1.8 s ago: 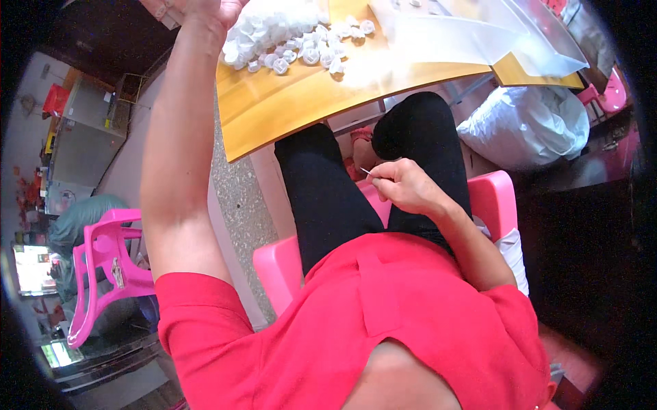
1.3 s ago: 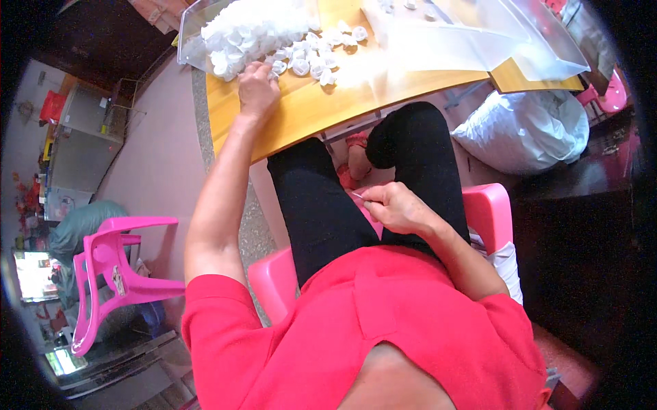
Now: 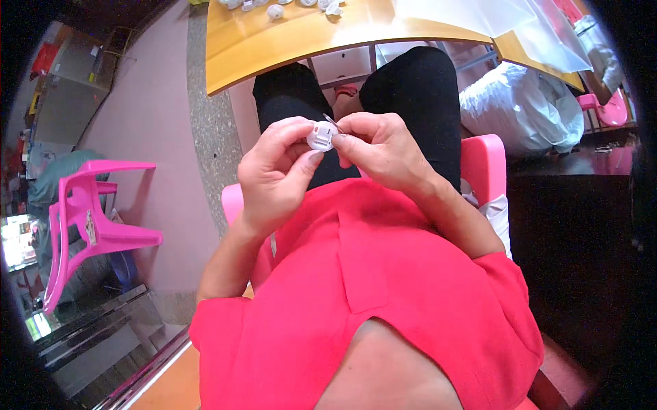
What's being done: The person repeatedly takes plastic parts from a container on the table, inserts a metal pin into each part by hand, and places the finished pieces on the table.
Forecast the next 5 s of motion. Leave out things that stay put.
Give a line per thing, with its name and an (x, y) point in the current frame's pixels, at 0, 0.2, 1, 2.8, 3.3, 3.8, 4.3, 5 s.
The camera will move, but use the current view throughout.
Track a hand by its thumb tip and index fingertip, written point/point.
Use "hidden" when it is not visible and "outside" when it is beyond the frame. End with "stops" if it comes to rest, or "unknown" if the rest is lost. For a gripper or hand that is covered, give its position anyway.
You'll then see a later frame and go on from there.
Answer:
thin metal pin tool: (332, 121) (330, 133) (326, 142) (315, 161) (314, 160) (315, 159) (315, 159) (326, 176)
round white plastic part: (322, 136) (325, 153) (296, 159) (300, 162) (301, 164) (302, 161) (302, 161) (312, 178)
left hand: (318, 151)/(313, 126) (305, 141)/(316, 131) (300, 172)/(300, 136) (294, 167)/(298, 145) (302, 172)/(301, 150) (296, 167)/(299, 144) (296, 166)/(299, 144) (309, 186)/(311, 164)
right hand: (336, 139)/(333, 144) (340, 149)/(339, 151) (345, 158)/(331, 144) (345, 175)/(328, 154) (334, 178)/(331, 164) (346, 176)/(329, 151) (344, 174)/(328, 150) (352, 189)/(342, 180)

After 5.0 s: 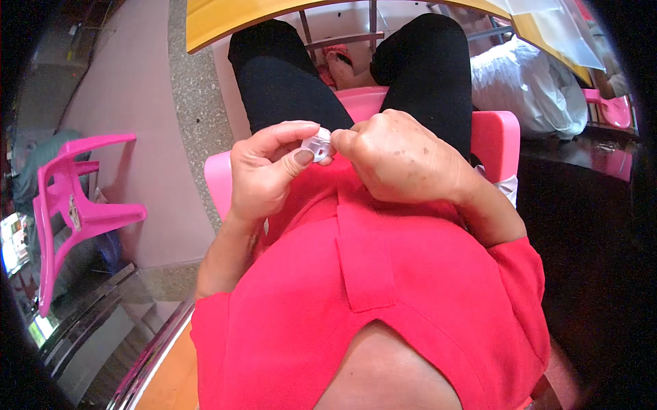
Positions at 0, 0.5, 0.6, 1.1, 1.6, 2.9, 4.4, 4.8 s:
thin metal pin tool: (330, 142) (323, 131) (323, 131) (322, 126) (320, 121) (318, 121) hidden hidden
round white plastic part: (316, 146) (308, 131) (309, 133) (312, 137) (307, 120) (301, 116) (311, 130) (322, 134)
left hand: (310, 155)/(312, 128) (294, 140)/(302, 113) (298, 142)/(303, 114) (306, 144)/(308, 121) (299, 125)/(302, 102) (297, 130)/(292, 98) (313, 140)/(313, 120) (324, 145)/(324, 125)
right hand: (361, 159)/(349, 148) (362, 150)/(354, 134) (360, 151)/(351, 133) (354, 148)/(347, 132) (342, 134)/(335, 133) (331, 134)/(333, 136) (345, 151)/(345, 141) (351, 160)/(353, 148)

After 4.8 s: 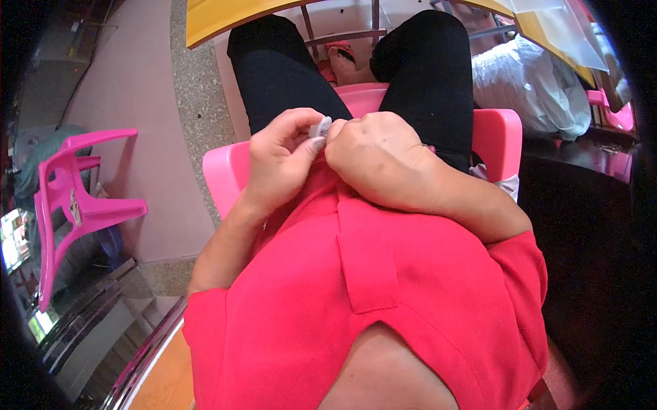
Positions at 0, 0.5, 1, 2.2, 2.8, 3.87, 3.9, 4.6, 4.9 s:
thin metal pin tool: hidden (325, 130) (320, 133) (363, 59) (377, 45) outside outside outside (328, 5)
left hand: (323, 140)/(323, 120) (294, 125)/(306, 104) (304, 130)/(313, 112) unknown
right hand: (349, 156)/(352, 143) (358, 144)/(352, 131) (350, 147)/(344, 132) (390, 71)/(385, 67) (404, 62)/(390, 46) outside outside (353, 20)/outside (355, 26)/(335, 7)

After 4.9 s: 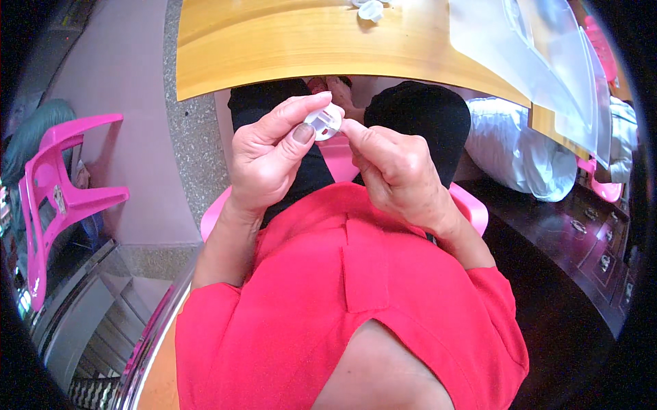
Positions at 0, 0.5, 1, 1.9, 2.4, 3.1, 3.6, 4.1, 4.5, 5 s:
thin metal pin tool: (339, 122) (338, 119) (344, 116) (347, 131) (345, 128) (341, 120) (339, 122) (341, 135) (345, 136) (349, 138)
round white plastic part: (322, 122) (328, 118) (333, 116) (340, 134) (341, 128) (334, 118) (334, 118) (338, 133) (346, 147) (343, 130)
left hand: (312, 132)/(325, 97) (318, 128)/(327, 97) (318, 123)/(327, 92) (332, 143)/(341, 114) (327, 135)/(335, 108) (326, 130)/(327, 96) (331, 131)/(328, 98) (335, 144)/(343, 121) (346, 153)/(357, 136) (327, 131)/(340, 112)
right hand: (360, 158)/(346, 132) (363, 146)/(340, 121) (374, 150)/(354, 109) (381, 162)/(369, 137) (368, 154)/(369, 134) (361, 144)/(344, 125) (358, 150)/(343, 120) (364, 161)/(362, 142) (372, 170)/(370, 150) (384, 160)/(370, 139)

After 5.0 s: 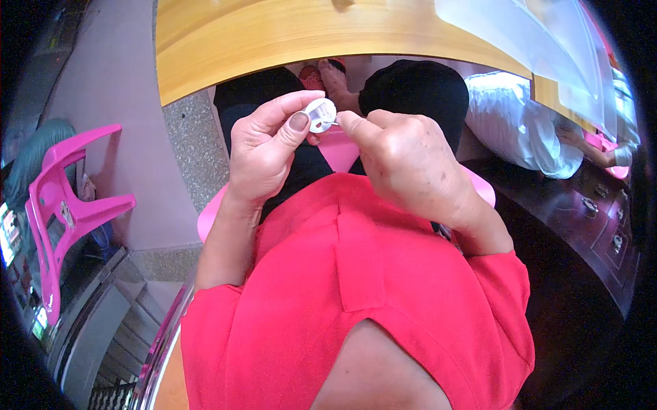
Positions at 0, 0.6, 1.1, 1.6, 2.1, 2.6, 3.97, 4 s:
thin metal pin tool: (332, 123) (331, 135) (361, 112) (362, 117) (355, 123) (383, 83) (324, 110) (324, 110)
round white plastic part: (319, 115) (328, 132) (308, 94) hidden hidden hidden hidden hidden
round white plastic part: outside outside outside outside outside (339, 70) (310, 98) (310, 99)
left hand: (306, 118)/(319, 97) (322, 129)/(332, 116) (292, 101)/(304, 77) unknown
right hand: (372, 143)/(354, 122) (362, 155)/(360, 139) (392, 133)/(379, 113) (385, 140)/(382, 130) (380, 143)/(374, 131) (390, 102)/(373, 101) (355, 133)/(333, 94) (355, 132)/(334, 94)

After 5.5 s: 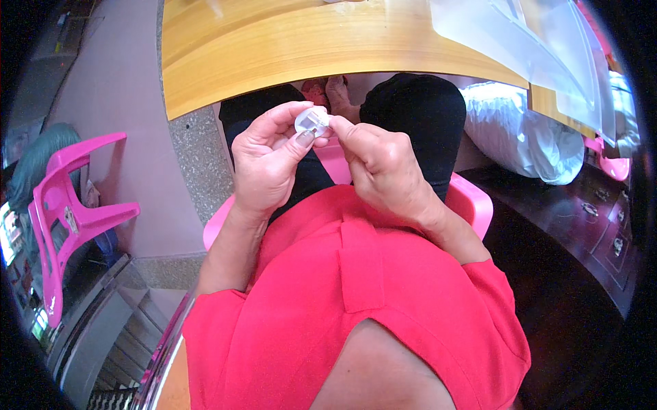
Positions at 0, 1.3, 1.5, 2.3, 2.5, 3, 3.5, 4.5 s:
thin metal pin tool: (323, 125) (329, 131) (330, 135) (329, 133) (332, 135) (328, 125) (327, 127) (342, 128)
round white plastic part: (312, 122) (319, 132) (319, 136) (319, 134) (321, 135) (316, 121) (317, 123) (323, 126)
left hand: (313, 134)/(311, 104) (311, 134)/(317, 118) (312, 138)/(318, 122) (312, 135)/(318, 118) (315, 133)/(320, 117) (312, 127)/(315, 101) (318, 135)/(315, 105) (315, 131)/(321, 107)
right hand: (353, 146)/(331, 120) (357, 153)/(348, 129) (357, 155)/(353, 138) (355, 155)/(353, 133) (359, 155)/(358, 141) (351, 149)/(331, 127) (345, 151)/(330, 128) (374, 153)/(360, 134)

